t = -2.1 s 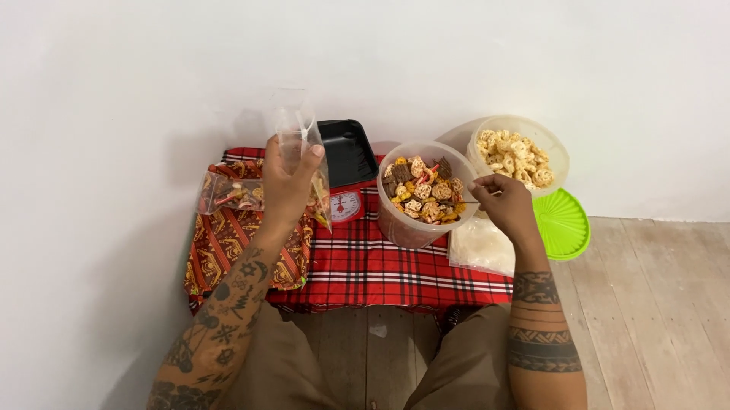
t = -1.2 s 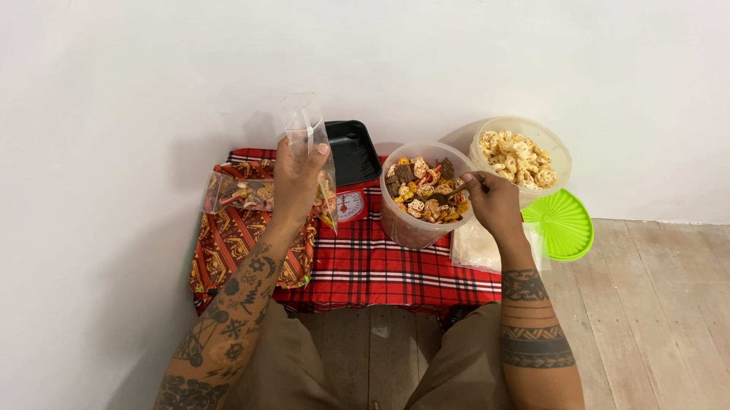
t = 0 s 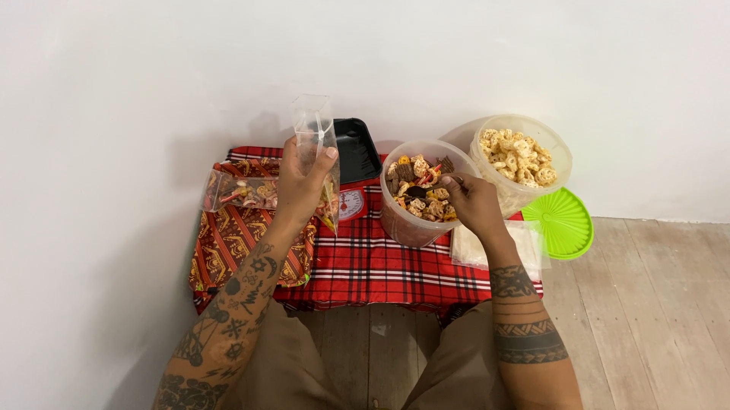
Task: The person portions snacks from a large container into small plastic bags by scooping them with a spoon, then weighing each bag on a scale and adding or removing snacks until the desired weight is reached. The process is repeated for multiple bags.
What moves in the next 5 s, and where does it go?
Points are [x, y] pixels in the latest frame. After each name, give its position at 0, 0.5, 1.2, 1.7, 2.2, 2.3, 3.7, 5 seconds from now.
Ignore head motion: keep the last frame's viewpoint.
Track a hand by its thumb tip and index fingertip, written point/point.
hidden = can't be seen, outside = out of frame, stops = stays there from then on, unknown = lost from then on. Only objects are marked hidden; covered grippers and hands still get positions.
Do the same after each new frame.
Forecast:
clear plastic snack bag: [319, 163] [320, 164] [323, 164] [333, 169] [357, 196] [359, 196] [367, 210] [363, 206]
metal spoon: [432, 188] [434, 187] [437, 184] [458, 168] [445, 165] [432, 172] [437, 175] [438, 168]
left hand: [338, 151]/[319, 138] [338, 152]/[320, 141] [342, 151]/[323, 141] [357, 171]/[332, 135] [374, 207]/[360, 174] [375, 208]/[360, 176] [384, 225]/[367, 195] [379, 220]/[362, 191]
right hand: [445, 182]/[441, 179] [441, 183]/[436, 184] [442, 177]/[439, 189] [493, 157]/[480, 159] [461, 153]/[453, 157] [432, 162]/[438, 177] [449, 166]/[442, 169] [451, 160]/[440, 164]

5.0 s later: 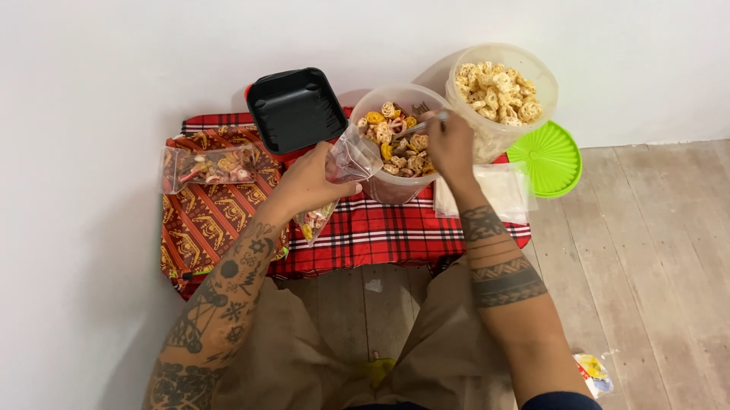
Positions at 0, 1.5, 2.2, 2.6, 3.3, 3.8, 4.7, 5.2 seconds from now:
metal spoon: [416, 128] [436, 119] [405, 137] [430, 126] [375, 160] [376, 150] [369, 161] [370, 160]
right hand: [429, 118]/[418, 123] [468, 99]/[459, 105] [414, 122]/[417, 136] [456, 114]/[444, 114] [380, 155]/[381, 148] [401, 134]/[392, 133] [381, 158]/[375, 155] [390, 152]/[383, 148]

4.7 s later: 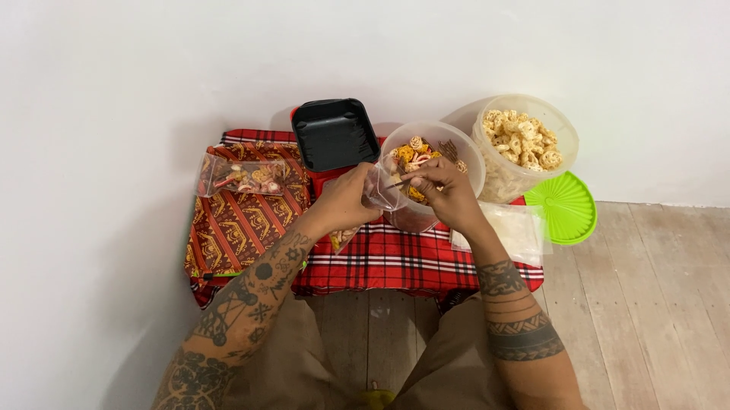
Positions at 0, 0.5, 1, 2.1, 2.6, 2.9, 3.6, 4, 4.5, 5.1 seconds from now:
metal spoon: [399, 183] [400, 182] [413, 171] [450, 170] [451, 172] [443, 176] [438, 169] [442, 167] [463, 156] [402, 184]
left hand: [377, 214]/[373, 174] [383, 215]/[375, 170] [378, 211]/[375, 168] [373, 208]/[367, 169] [379, 206]/[367, 169] [382, 205]/[368, 167] [386, 205]/[368, 166] [393, 193]/[366, 158] [390, 211]/[376, 174] [392, 211]/[378, 167]
right hand: [412, 181]/[406, 178] [421, 177]/[414, 173] [440, 162]/[433, 161] [479, 152]/[469, 157] [480, 155]/[471, 159] [467, 163]/[462, 164] [457, 163]/[449, 161] [472, 159]/[463, 158] [506, 150]/[495, 149] [420, 177]/[415, 172]

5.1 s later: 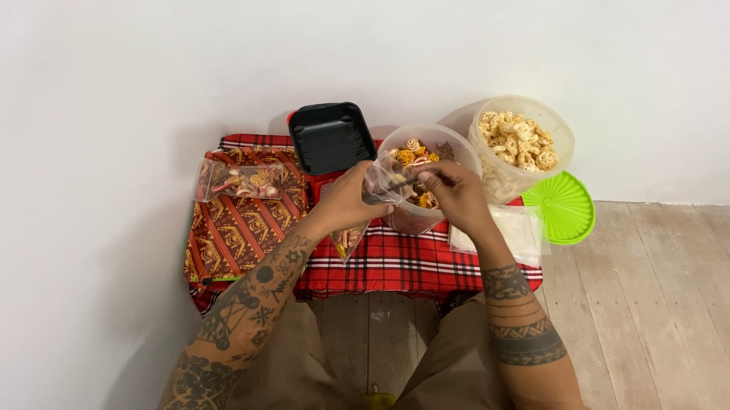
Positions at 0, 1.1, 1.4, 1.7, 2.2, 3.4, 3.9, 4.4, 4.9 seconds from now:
metal spoon: [401, 183] [420, 173] [450, 151] [463, 166] [442, 173] [460, 167] stops
right hand: [420, 177]/[415, 172] [457, 156]/[449, 159] [498, 142]/[488, 143] [494, 150]/[489, 152] [467, 163]/[462, 167] [491, 158]/[481, 157] stops

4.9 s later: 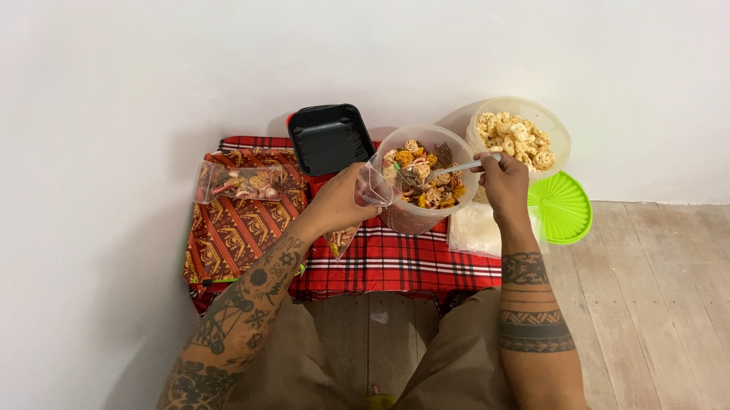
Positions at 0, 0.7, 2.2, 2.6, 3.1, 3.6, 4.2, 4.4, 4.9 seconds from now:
metal spoon: [456, 167] [445, 166] [438, 175] [437, 179] [457, 169] [453, 163] [400, 189] [400, 183] [403, 182]
right hand: [486, 158]/[476, 158] [478, 150]/[465, 152] [464, 161]/[457, 162] [461, 166]/[455, 172] [494, 155]/[483, 156] [491, 145]/[480, 147] [411, 185]/[412, 180] [420, 179]/[419, 172] [423, 176]/[422, 170]

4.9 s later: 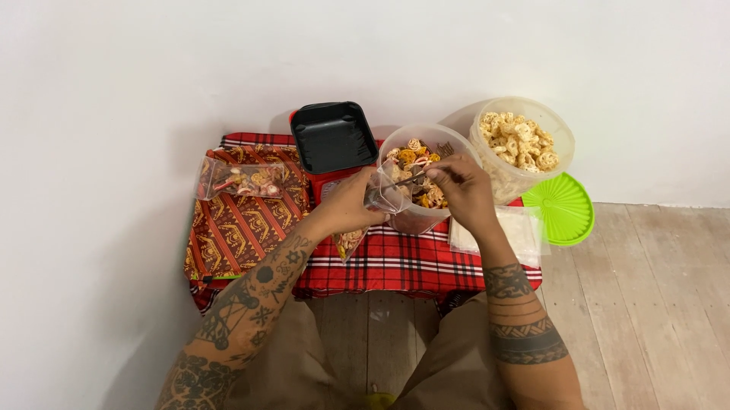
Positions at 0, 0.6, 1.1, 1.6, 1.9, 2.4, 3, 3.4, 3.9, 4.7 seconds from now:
clear plastic snack bag: [371, 205] [370, 206] [373, 209] [375, 210] [368, 207] [369, 205] [369, 205] [368, 203] [362, 190] [359, 192]
metal spoon: [406, 181] [399, 195] [397, 195] [399, 192] [428, 173] [441, 173] [452, 174] [443, 176] [438, 163] [440, 161]
left hand: [385, 218]/[380, 175] [385, 221]/[378, 176] [386, 224]/[380, 180] [385, 224]/[381, 180] [383, 222]/[375, 174] [379, 219]/[374, 176] [382, 219]/[374, 174] [379, 218]/[374, 174] [379, 205]/[367, 163] [373, 203]/[361, 162]
right hand: [426, 176]/[426, 170] [407, 194]/[405, 188] [404, 196]/[402, 189] [406, 191]/[405, 184] [464, 155]/[458, 157] [461, 159]/[458, 163] [476, 156]/[469, 161] [459, 163]/[455, 172] [460, 154]/[451, 158] [458, 151]/[455, 155]

